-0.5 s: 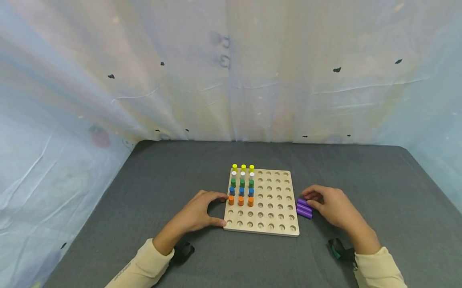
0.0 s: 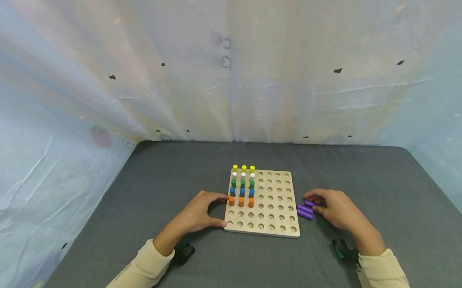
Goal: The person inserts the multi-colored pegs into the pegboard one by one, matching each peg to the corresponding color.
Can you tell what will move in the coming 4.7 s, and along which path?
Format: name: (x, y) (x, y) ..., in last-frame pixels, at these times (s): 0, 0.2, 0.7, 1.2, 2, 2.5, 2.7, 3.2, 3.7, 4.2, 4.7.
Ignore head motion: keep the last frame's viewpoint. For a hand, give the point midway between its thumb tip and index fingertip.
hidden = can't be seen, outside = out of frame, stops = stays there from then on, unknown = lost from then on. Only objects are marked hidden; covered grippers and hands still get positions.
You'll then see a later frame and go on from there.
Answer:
purple peg: (311, 204) (311, 204) (312, 196) (310, 195) (289, 195) (273, 196) (266, 197) (245, 203) (232, 208) stops
right hand: (306, 205) (306, 204) (308, 198) (306, 196) (285, 194) (269, 196) (261, 197) (240, 204) (226, 209) (225, 211) (228, 213)

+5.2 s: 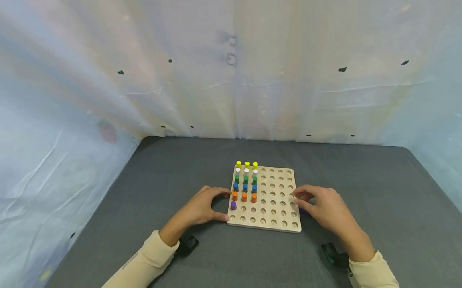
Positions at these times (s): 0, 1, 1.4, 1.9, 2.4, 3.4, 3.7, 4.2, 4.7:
purple peg: hidden (308, 203) (309, 202) (309, 193) (309, 194) (282, 195) (267, 197) (249, 204) (244, 206)

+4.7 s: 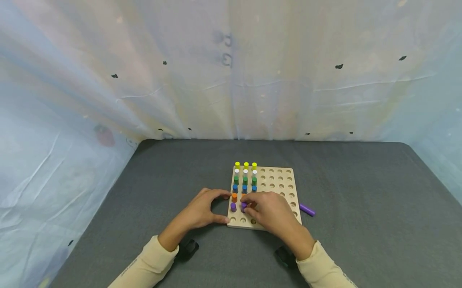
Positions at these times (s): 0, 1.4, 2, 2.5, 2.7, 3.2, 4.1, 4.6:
purple peg: (308, 210) (308, 210) (306, 208) (303, 199) (302, 197) (302, 198) (262, 201) (253, 207)
right hand: (239, 208) (300, 209) (299, 210) (300, 200) (299, 199) (298, 200) (258, 203) (249, 210)

